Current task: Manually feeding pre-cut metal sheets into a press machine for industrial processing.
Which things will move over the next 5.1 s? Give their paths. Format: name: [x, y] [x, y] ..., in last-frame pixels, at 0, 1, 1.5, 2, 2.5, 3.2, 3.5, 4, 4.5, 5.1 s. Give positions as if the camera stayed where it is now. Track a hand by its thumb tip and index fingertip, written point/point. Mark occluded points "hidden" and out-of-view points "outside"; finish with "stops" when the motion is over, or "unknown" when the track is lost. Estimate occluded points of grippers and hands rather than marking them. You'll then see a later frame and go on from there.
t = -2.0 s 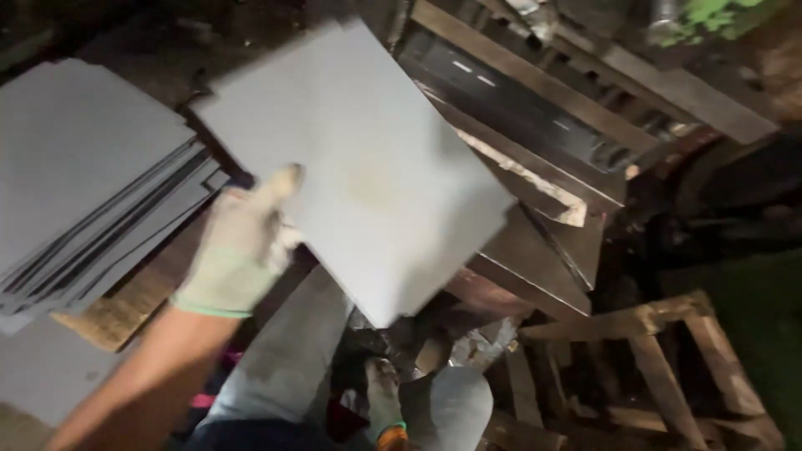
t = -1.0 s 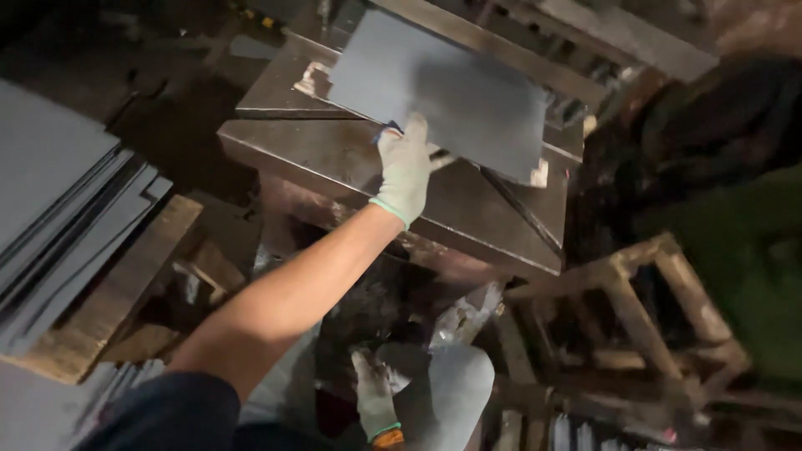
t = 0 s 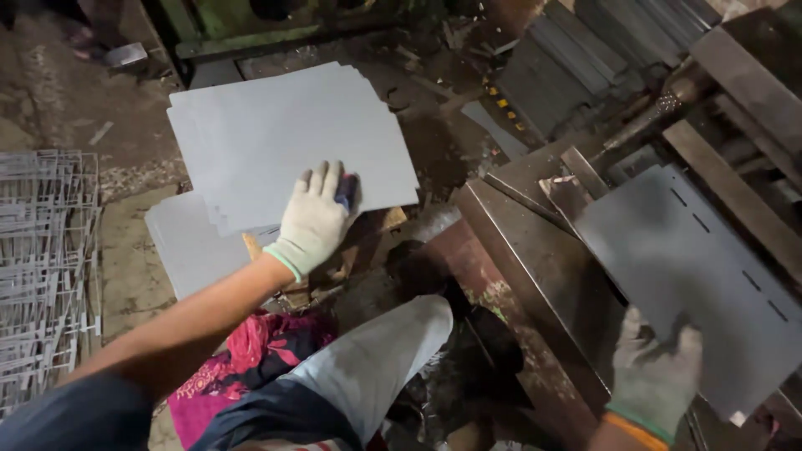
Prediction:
grey metal sheet: [695, 288] [543, 338] [528, 360] [553, 332] [670, 245] [695, 276] [710, 281] [623, 379] [570, 301] [561, 334]
grey metal sheet: [294, 150] [710, 272] [718, 265] [720, 273] [586, 341] [514, 346] [533, 354] [666, 275] [723, 276] [690, 299]
left hand: [359, 213]/[345, 165] [668, 270]/[650, 269] [674, 263]/[651, 265] [561, 280]/[533, 282] [625, 231]/[619, 235] [669, 272]/[660, 275] [588, 315]/[556, 298] [601, 227]/[593, 236] [675, 268]/[659, 270] [611, 270]/[600, 275]
right hand: [693, 328]/[681, 304] [519, 389]/[531, 375] [478, 413]/[515, 408] [616, 400]/[603, 371] [566, 379]/[556, 353] [492, 420]/[489, 393] [522, 435]/[531, 412] [591, 398]/[581, 379] [574, 381]/[552, 361] [714, 357]/[676, 323]

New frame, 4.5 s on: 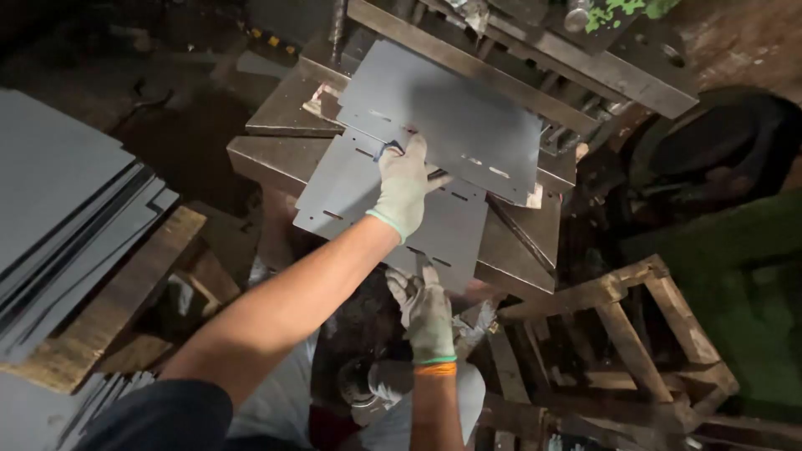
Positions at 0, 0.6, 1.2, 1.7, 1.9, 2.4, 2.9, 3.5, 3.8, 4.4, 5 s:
grey metal sheet: [382, 213] [376, 252] hidden hidden hidden hidden hidden hidden hidden hidden hidden
grey metal sheet: [442, 121] [429, 157] [416, 219] [383, 257] [385, 234] stops
grey metal sheet: [44, 169] [44, 169] [7, 102] [431, 142] [442, 136] [448, 133] [472, 141] [435, 174] [405, 283] [381, 278] [370, 288]
grey metal sheet: hidden hidden [8, 185] [8, 185] [8, 185] [8, 185] [8, 185] outside [308, 148] [449, 130] [429, 129]
left hand: [421, 134]/[418, 143] [366, 175]/[372, 181] outside [405, 152]/[396, 160] [433, 149]/[427, 162] [437, 144]/[432, 153] [200, 201]/[187, 192] outside [261, 158]/[273, 181] [427, 135]/[417, 149] [370, 224]/[360, 225]
right hand: [429, 269]/[408, 266] [480, 185]/[449, 177] [445, 267]/[432, 254] [378, 300]/[400, 286] [399, 283]/[408, 278] [425, 289]/[407, 280] [505, 181]/[481, 166] [457, 226]/[441, 231] [409, 327]/[412, 303] [389, 361]/[411, 335] [433, 331]/[452, 321]

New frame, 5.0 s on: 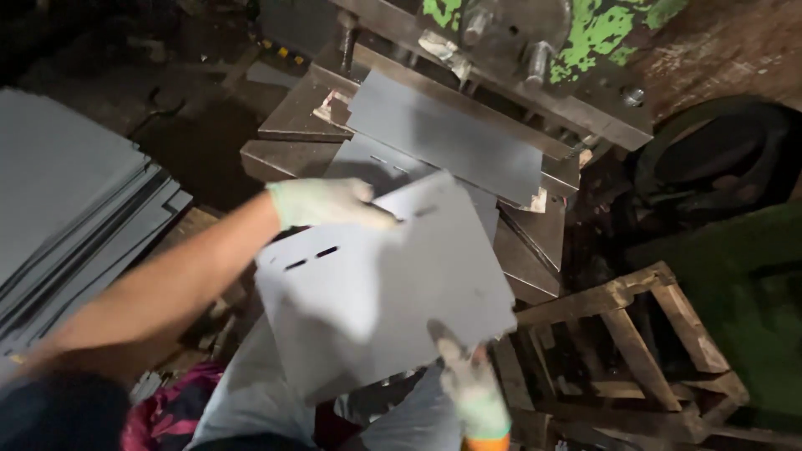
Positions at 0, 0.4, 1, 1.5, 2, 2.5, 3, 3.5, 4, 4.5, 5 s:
grey metal sheet: [386, 286] [375, 155] [445, 137] [455, 139] [476, 144] [390, 230] [405, 234] [405, 234] hidden hidden hidden
grey metal sheet: [447, 135] [496, 138] [385, 255] [392, 284] [350, 169] [447, 137] [460, 146] [465, 160] [408, 234] [426, 284] [394, 236]
grey metal sheet: [50, 169] [50, 169] [50, 169] [50, 169] [50, 169] [50, 169] [50, 169] [50, 169] outside [308, 236] [481, 177]
left hand: [389, 223]/[379, 225] [301, 156]/[306, 174] [436, 158]/[424, 163] [425, 192]/[404, 190] [295, 161]/[303, 187] [445, 162]/[439, 168] [460, 165]/[456, 172] [345, 199]/[333, 206] [52, 278]/[34, 255] [286, 198]/[289, 209] [440, 173]/[431, 181]
right hand: [445, 331]/[464, 323] [461, 216]/[445, 221] [410, 329]/[397, 312] [462, 349]/[441, 331] [479, 201]/[453, 200] [421, 299]/[404, 293] [423, 292]/[414, 281] [492, 201]/[469, 192] [420, 287]/[412, 275] [405, 310]/[403, 303] [417, 306]/[408, 297]

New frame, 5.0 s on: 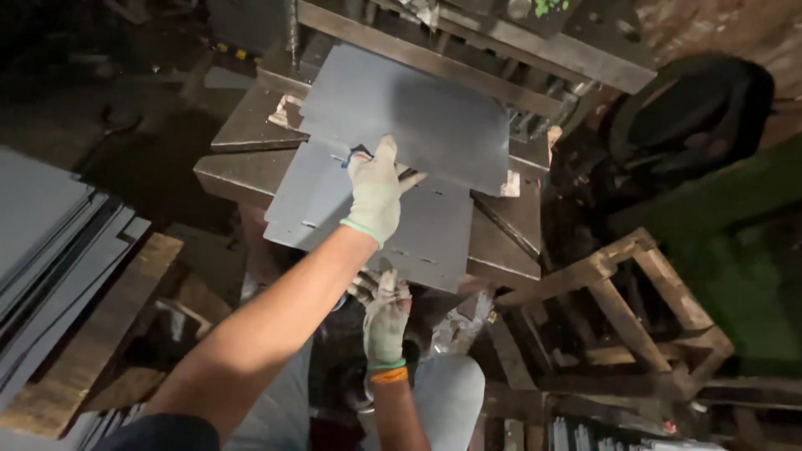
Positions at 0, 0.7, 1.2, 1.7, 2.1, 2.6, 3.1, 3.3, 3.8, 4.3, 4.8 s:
grey metal sheet: [407, 119] [397, 133] [391, 140] [379, 266] [364, 254] [373, 288] [296, 190] [347, 152] [405, 122] [406, 128] [434, 129]
grey metal sheet: [31, 213] [31, 213] outside [340, 142] [405, 125] [404, 129] [425, 107] [425, 241] [348, 277] [353, 299] [301, 205]
left hand: [389, 136]/[383, 147] [264, 178]/[260, 175] [7, 295]/outside [302, 151]/[306, 160] [395, 140]/[390, 154] [392, 141]/[395, 156] [237, 178]/[249, 202] [292, 152]/[291, 163] [397, 142]/[387, 151] [397, 156]/[386, 171] [220, 179]/[239, 197]
right hand: [391, 275]/[382, 268] [435, 195]/[411, 190] [421, 170]/[409, 165] [363, 315]/[390, 288] [370, 323]/[388, 296] [400, 345]/[396, 323] [445, 155]/[412, 165] [419, 234]/[405, 229] [382, 341]/[370, 325] [398, 350]/[387, 330] [449, 166]/[426, 167]

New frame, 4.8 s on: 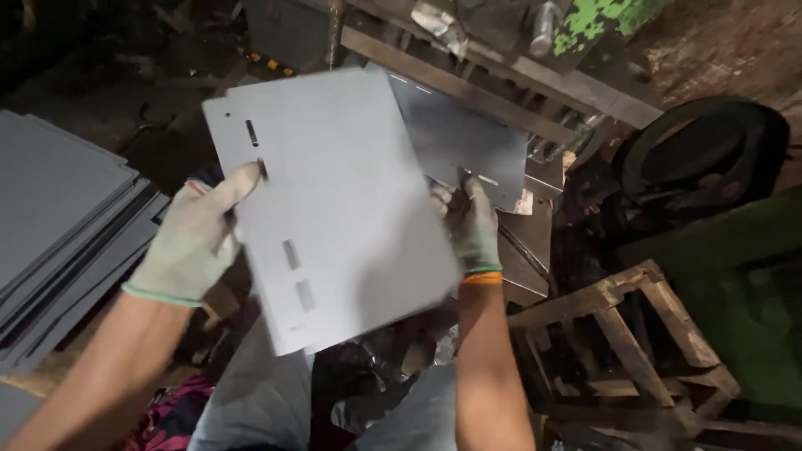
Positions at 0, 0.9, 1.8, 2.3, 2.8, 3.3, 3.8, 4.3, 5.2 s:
grey metal sheet: [464, 144] [392, 227] [392, 227] [392, 227] hidden hidden hidden hidden hidden
grey metal sheet: [332, 207] [448, 140] [420, 156] [349, 275] [428, 283] [392, 216] stops
grey metal sheet: [44, 182] [44, 182] [44, 182] outside [432, 148] [457, 147] [450, 166] [455, 165] [398, 285]
grey metal sheet: hidden hidden hidden hidden [68, 200] [68, 200] [68, 200] outside [450, 152]
left hand: [262, 175]/[276, 194] [421, 151]/[412, 159] [79, 282]/outside outside [410, 168]/[402, 173] [444, 164]/[436, 173] [352, 204]/[353, 212] [82, 314]/[36, 287] [432, 169]/[424, 176]
right hand: [477, 181]/[453, 180] [415, 283]/[400, 279] [471, 174]/[450, 172] [428, 298]/[415, 285] [420, 306]/[413, 294] [417, 312]/[411, 293] [477, 214]/[449, 209] [471, 191]/[454, 187] [414, 357]/[421, 330]

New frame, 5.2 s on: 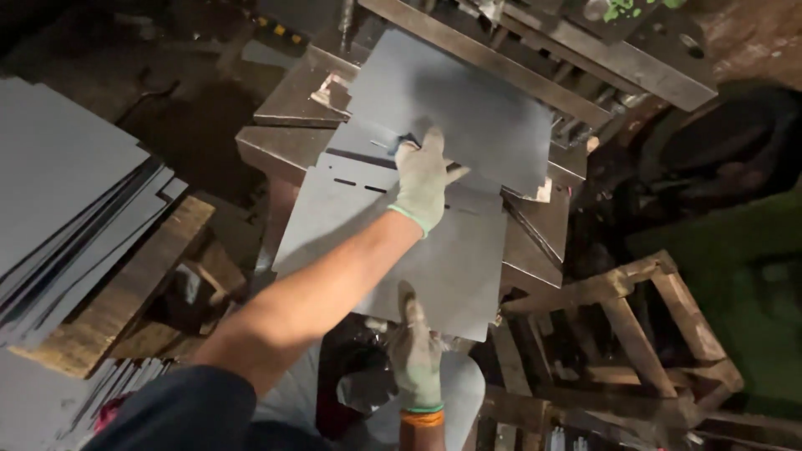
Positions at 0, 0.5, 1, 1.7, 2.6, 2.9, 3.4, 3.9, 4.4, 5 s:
grey metal sheet: [395, 248] [388, 270] [397, 268] [433, 121] [438, 103] [459, 108] [398, 218] stops
grey metal sheet: [451, 113] [453, 114] [461, 113] [399, 247] [371, 265] [309, 179] [449, 108] [443, 105] [452, 139] [422, 189]
grey metal sheet: [53, 163] [53, 163] [53, 163] [53, 163] [53, 163] [53, 163] [53, 163] [53, 163] [53, 163] outside
left hand: [432, 130]/[424, 139] [441, 131]/[431, 142] [410, 193]/[380, 185] [407, 125]/[400, 128] [375, 197]/[359, 195] [246, 138]/[263, 157] [431, 122]/[423, 128] [424, 123]/[419, 127] [360, 165]/[362, 178] outside
right hand: [409, 320]/[417, 293] [403, 345]/[408, 320] [463, 324]/[436, 303] [425, 300]/[409, 291] [434, 295]/[439, 275] [471, 149]/[451, 141] [425, 284]/[420, 266] [428, 261]/[413, 257] [476, 221]/[459, 208] [438, 235]/[426, 224]

